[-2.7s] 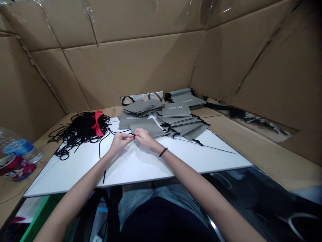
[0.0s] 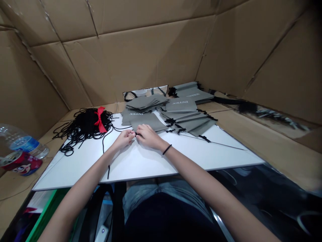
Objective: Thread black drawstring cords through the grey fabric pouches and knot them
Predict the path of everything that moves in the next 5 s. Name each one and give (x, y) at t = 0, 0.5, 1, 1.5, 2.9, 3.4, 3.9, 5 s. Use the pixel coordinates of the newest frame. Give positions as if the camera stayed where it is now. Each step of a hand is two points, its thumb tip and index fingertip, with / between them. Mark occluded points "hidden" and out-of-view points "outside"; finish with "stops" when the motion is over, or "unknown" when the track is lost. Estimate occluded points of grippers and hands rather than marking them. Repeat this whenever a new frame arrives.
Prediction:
left hand: (138, 134)/(135, 136) (137, 133)/(134, 136) (137, 135)/(135, 136) (138, 133)/(135, 136) (134, 129)/(129, 132) (136, 131)/(132, 135) (139, 133)/(133, 138) (139, 135)/(136, 132)

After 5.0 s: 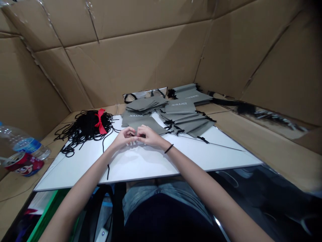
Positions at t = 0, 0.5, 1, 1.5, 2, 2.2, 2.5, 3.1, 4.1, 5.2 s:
grey fabric pouch: (147, 126) (146, 127) (146, 127) (146, 127) (145, 126) (146, 128) (146, 129) (158, 111) (181, 105) (180, 106)
black drawstring cord: (103, 143) (103, 143) (103, 143) (103, 143) (103, 143) (103, 143) (103, 143) (103, 143) (103, 143) (106, 159)
left hand: (138, 136)/(135, 133) (136, 141)/(133, 139) (137, 142)/(136, 137) (136, 142)/(134, 139) (134, 138)/(132, 138) (131, 139)/(131, 140) (130, 137)/(130, 140) (126, 134)/(128, 134) (123, 136)/(126, 135) (113, 134)/(117, 130)
right hand: (134, 138)/(141, 140) (133, 141)/(141, 141) (134, 141)/(142, 141) (136, 142)/(140, 141) (137, 142)/(138, 141) (144, 144)/(139, 140) (148, 142)/(140, 136) (153, 112)/(146, 111) (167, 118)/(163, 118) (144, 123)/(141, 117)

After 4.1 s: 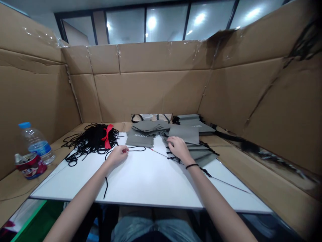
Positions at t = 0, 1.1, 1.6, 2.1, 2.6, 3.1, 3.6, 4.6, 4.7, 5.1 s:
grey fabric pouch: (140, 138) (139, 134) (140, 134) (139, 138) (139, 138) (139, 136) (129, 165) (139, 174) stops
black drawstring cord: (137, 149) (134, 150) (132, 152) (132, 152) (133, 152) (132, 152) (119, 147) (124, 146) (124, 146) (124, 149)
black drawstring cord: (106, 157) (105, 174) (105, 174) (105, 173) (105, 174) (105, 175) (105, 175) (113, 163) (114, 161) (109, 157)
left hand: (126, 153)/(129, 153) (117, 150)/(121, 147) (117, 149)/(121, 147) (118, 146)/(119, 145) (120, 148)/(124, 146) (120, 148)/(118, 145) (116, 151)/(118, 150) (123, 139)/(123, 137) (120, 136)/(122, 134) (108, 131)/(108, 133)
right hand: (170, 143)/(166, 142) (148, 144)/(145, 137) (149, 144)/(146, 137) (148, 149)/(145, 144) (147, 152)/(145, 146) (151, 140)/(148, 136) (150, 147)/(152, 162) (124, 149)/(122, 154) (125, 149)/(126, 155) (133, 140)/(132, 145)

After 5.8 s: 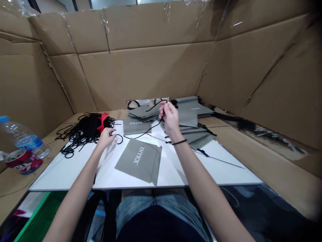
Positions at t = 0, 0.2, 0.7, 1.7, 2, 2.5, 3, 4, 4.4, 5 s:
grey fabric pouch: (139, 159) (139, 159) (133, 159) (130, 157) stops
black drawstring cord: (146, 132) (181, 124) (160, 142) (169, 139) (169, 136) (168, 140) (169, 141) (170, 141) (171, 139) (173, 137)
long red-tipped threading needle: (194, 151) (194, 151) (194, 151) (195, 147) (194, 146) (190, 147) (189, 147) (191, 149) (191, 148) (199, 157)
left hand: (116, 135)/(118, 131) (128, 139)/(129, 135) (129, 154)/(136, 149) (143, 138)/(146, 131) (135, 130)/(135, 122) (140, 137)/(140, 134) (141, 138)/(140, 136) (143, 138)/(142, 137) (142, 137)/(141, 137) (145, 138)/(145, 141)
right hand: (165, 101)/(161, 104) (180, 88)/(170, 94) (153, 133)/(150, 132) (193, 149)/(192, 152) (197, 149)/(194, 151) (194, 151)/(192, 152) (194, 150)/(191, 152) (189, 148)/(188, 141) (192, 134)/(185, 134) (152, 144)/(150, 148)

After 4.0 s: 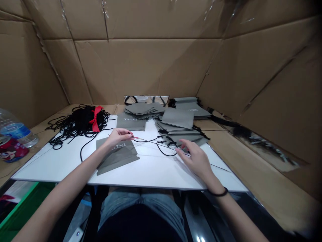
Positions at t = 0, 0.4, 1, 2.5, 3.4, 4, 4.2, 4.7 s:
grey fabric pouch: (117, 154) (117, 154) (117, 154) (119, 147) stops
long red-tipped threading needle: (177, 151) (178, 150) (183, 160) (178, 137) (172, 133) (169, 135) stops
left hand: (133, 135)/(132, 135) (132, 134)/(131, 134) (134, 135)/(135, 138) (132, 162)/(137, 153) (131, 162)/(137, 153) (130, 163)/(138, 152) stops
right hand: (179, 149)/(178, 142) (184, 135)/(177, 134) (142, 143)/(140, 146) (148, 154)/(147, 157) (149, 153)/(147, 157) (151, 152)/(147, 155) stops

